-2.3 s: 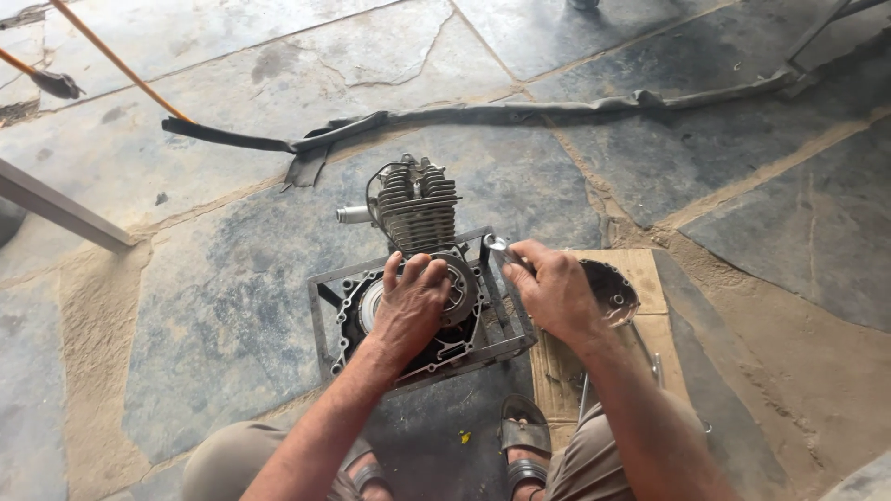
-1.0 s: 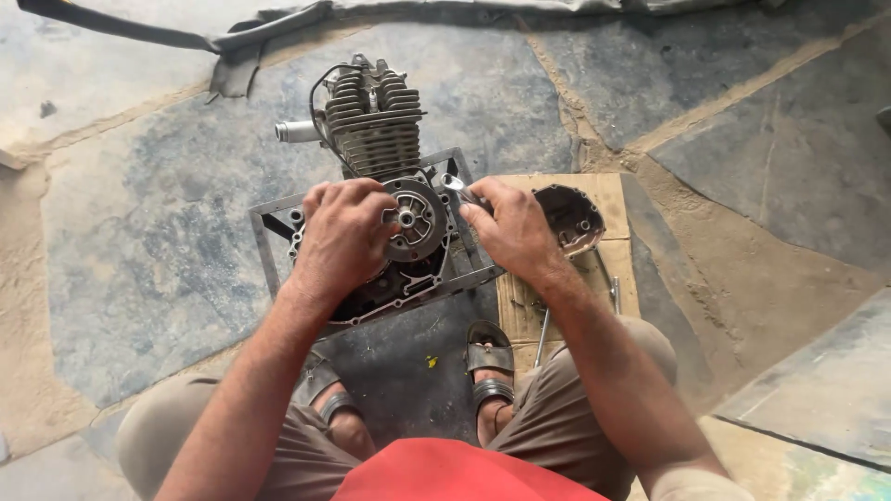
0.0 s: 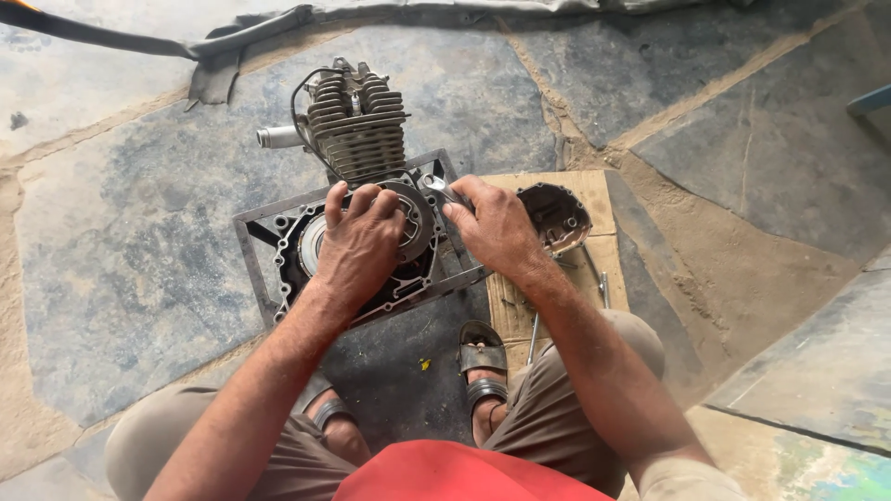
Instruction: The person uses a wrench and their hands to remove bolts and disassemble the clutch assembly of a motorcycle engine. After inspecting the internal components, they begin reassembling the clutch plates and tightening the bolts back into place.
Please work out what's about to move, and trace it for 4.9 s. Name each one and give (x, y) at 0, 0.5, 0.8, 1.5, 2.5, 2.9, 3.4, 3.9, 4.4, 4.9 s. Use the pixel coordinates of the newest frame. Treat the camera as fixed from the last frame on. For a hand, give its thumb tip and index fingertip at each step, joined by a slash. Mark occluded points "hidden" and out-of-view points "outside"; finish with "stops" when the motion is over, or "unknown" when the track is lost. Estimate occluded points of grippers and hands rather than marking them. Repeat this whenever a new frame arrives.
silver metal wrench: (450, 195) (452, 188) (447, 199) (445, 200) (475, 170) (480, 168) (479, 166) (484, 174) (477, 179) (470, 187)
left hand: (387, 226)/(391, 224) (375, 227)/(387, 220) (381, 237)/(393, 226) (439, 266)/(446, 218) (459, 322)/(478, 216) (462, 273)/(442, 188) (451, 272)/(441, 205) (361, 210)/(352, 198) (388, 237)/(378, 242) (386, 236)/(383, 239)
right hand: (447, 206)/(453, 193) (450, 201)/(456, 187) (446, 208)/(450, 195) (447, 210)/(451, 196) (469, 181)/(471, 170) (474, 178)/(476, 166) (474, 174)/(475, 166) (478, 184)/(479, 172) (470, 191)/(472, 177) (465, 197)/(469, 177)

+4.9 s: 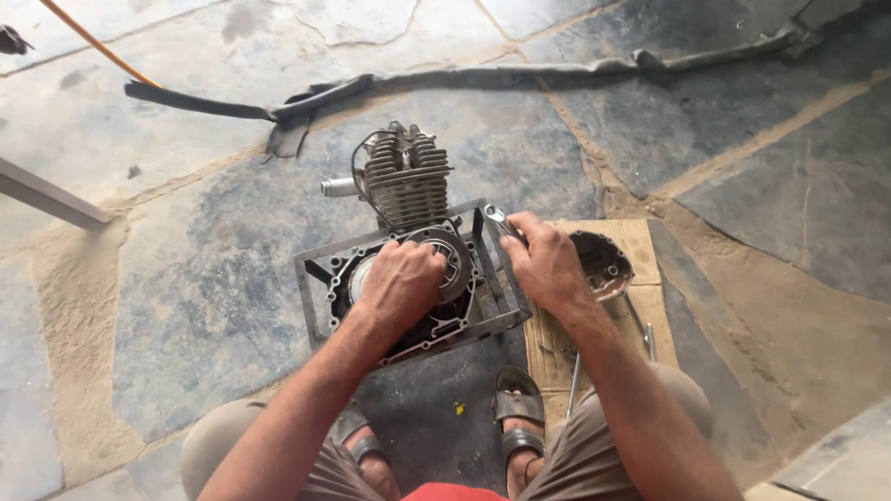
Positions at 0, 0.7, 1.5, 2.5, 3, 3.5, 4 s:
silver metal wrench: (510, 230) (514, 225) (500, 236) (473, 251) (479, 250) (481, 245) (491, 243)
left hand: (429, 269)/(426, 272) (426, 267)/(426, 267) (414, 265)/(400, 225) (431, 309)/(420, 241) (427, 304)/(439, 255) (458, 309)/(439, 253) (445, 261)/(445, 257)
right hand: (505, 238)/(510, 220) (508, 236)/(510, 222) (493, 245)/(498, 232) (467, 263)/(471, 254) (472, 263)/(476, 255) (472, 256)/(478, 250) (479, 254)/(482, 247)

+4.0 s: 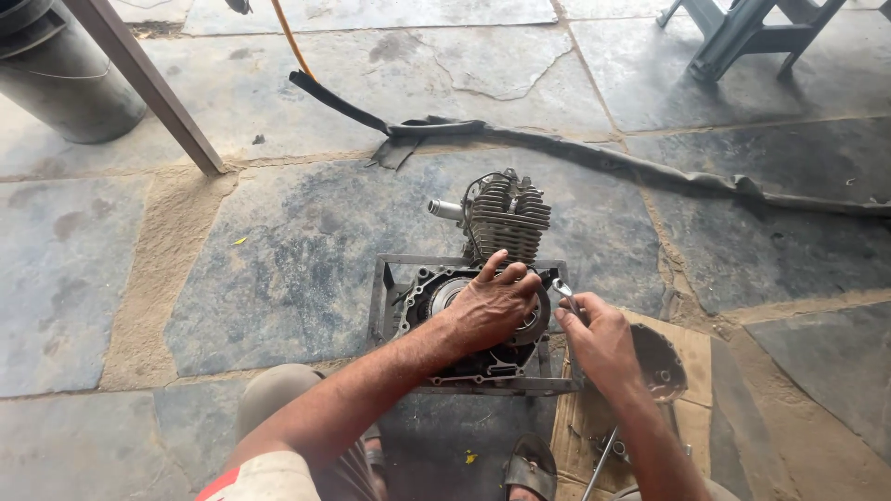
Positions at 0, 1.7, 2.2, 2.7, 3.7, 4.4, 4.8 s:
silver metal wrench: (574, 303) (587, 302) (612, 293) (606, 281) (614, 294) (623, 288) (623, 282)
left hand: (523, 305)/(523, 302) (531, 323)/(510, 307) (554, 376)/(573, 316) (541, 391)/(570, 347) (562, 397)/(601, 318) (540, 323)/(554, 315) (546, 344)/(556, 330)
right hand: (560, 310)/(562, 304) (577, 312)/(585, 308) (594, 305)/(595, 296) (602, 299)/(604, 295) (605, 302)/(601, 294) (611, 297)/(607, 291) (613, 289)/(612, 285)

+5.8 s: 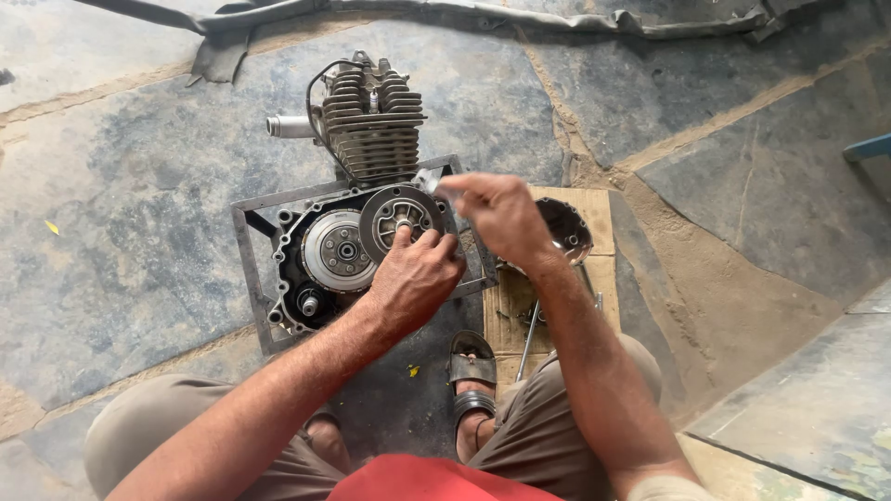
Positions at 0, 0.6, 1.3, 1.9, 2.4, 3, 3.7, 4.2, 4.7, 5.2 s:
silver metal wrench: (444, 192) (478, 161) (474, 182) (473, 187) (477, 192) (447, 213) (446, 208) (450, 204) (448, 202) (423, 224)
left hand: (439, 276)/(446, 268) (439, 275)/(446, 267) (409, 253)/(398, 224) (389, 244)/(393, 240) (396, 237)/(405, 222) (386, 240)/(379, 184) (422, 218)/(376, 211) (400, 186)/(377, 222) (406, 259)/(393, 186) (402, 257)/(369, 160)
right hand: (456, 205)/(435, 199) (476, 188)/(462, 175) (469, 195)/(467, 190) (467, 200)/(467, 192) (467, 202)/(470, 194) (454, 227)/(449, 216) (451, 217)/(451, 212) (455, 214)/(454, 208) (454, 210)/(451, 203) (422, 222)/(422, 223)

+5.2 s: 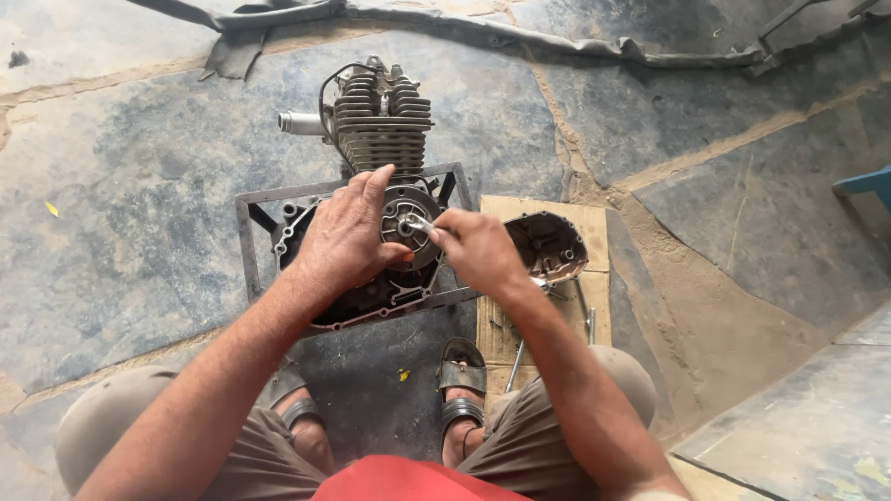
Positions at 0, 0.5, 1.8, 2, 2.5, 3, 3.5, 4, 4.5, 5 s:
silver metal wrench: (433, 231) (453, 206) (465, 212) (465, 212) (467, 213) (456, 214) (470, 210) (470, 207) (462, 224) (445, 223)
left hand: (409, 262)/(385, 165) (399, 248)/(400, 213) (407, 242)/(412, 224) (403, 236)/(409, 220) (410, 257)/(417, 226) (396, 254)/(415, 220) (403, 233)/(436, 185) (420, 242)/(414, 218) (406, 233)/(407, 222) (413, 237)/(409, 232)
right hand: (432, 229)/(431, 230) (456, 211)/(454, 202) (465, 219)/(467, 208) (466, 220)/(467, 208) (467, 220)/(469, 208) (458, 222)/(461, 209) (466, 218)/(471, 209) (470, 217)/(474, 203) (465, 234)/(465, 219) (452, 235)/(448, 237)

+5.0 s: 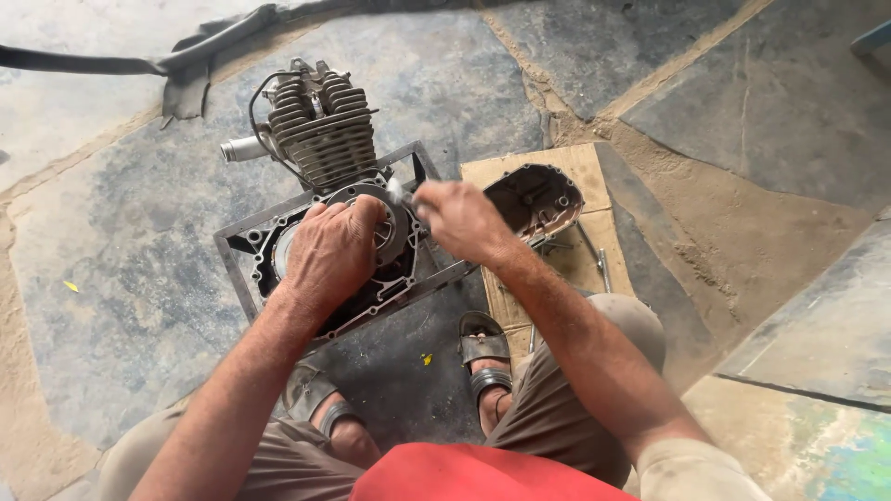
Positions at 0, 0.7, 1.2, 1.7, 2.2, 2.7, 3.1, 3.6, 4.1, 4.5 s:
silver metal wrench: (409, 202) (406, 235) (403, 224) (417, 205) (415, 201) (416, 200) (418, 198) (420, 194) stops
left hand: (378, 224)/(372, 219) (384, 229)/(372, 219) (383, 229)/(373, 219) (381, 230)/(377, 218) (391, 232)/(379, 214) (383, 233)/(393, 200) (386, 232)/(387, 196) (388, 232)/(381, 195) (389, 232)/(381, 198) (378, 231)/(367, 199)
right hand: (419, 211)/(418, 215) (404, 226)/(405, 235) (404, 229)/(404, 245) (417, 196)/(411, 210) (409, 210)/(409, 216) (407, 210)/(407, 214) (409, 208)/(412, 213) (409, 204)/(411, 208) stops

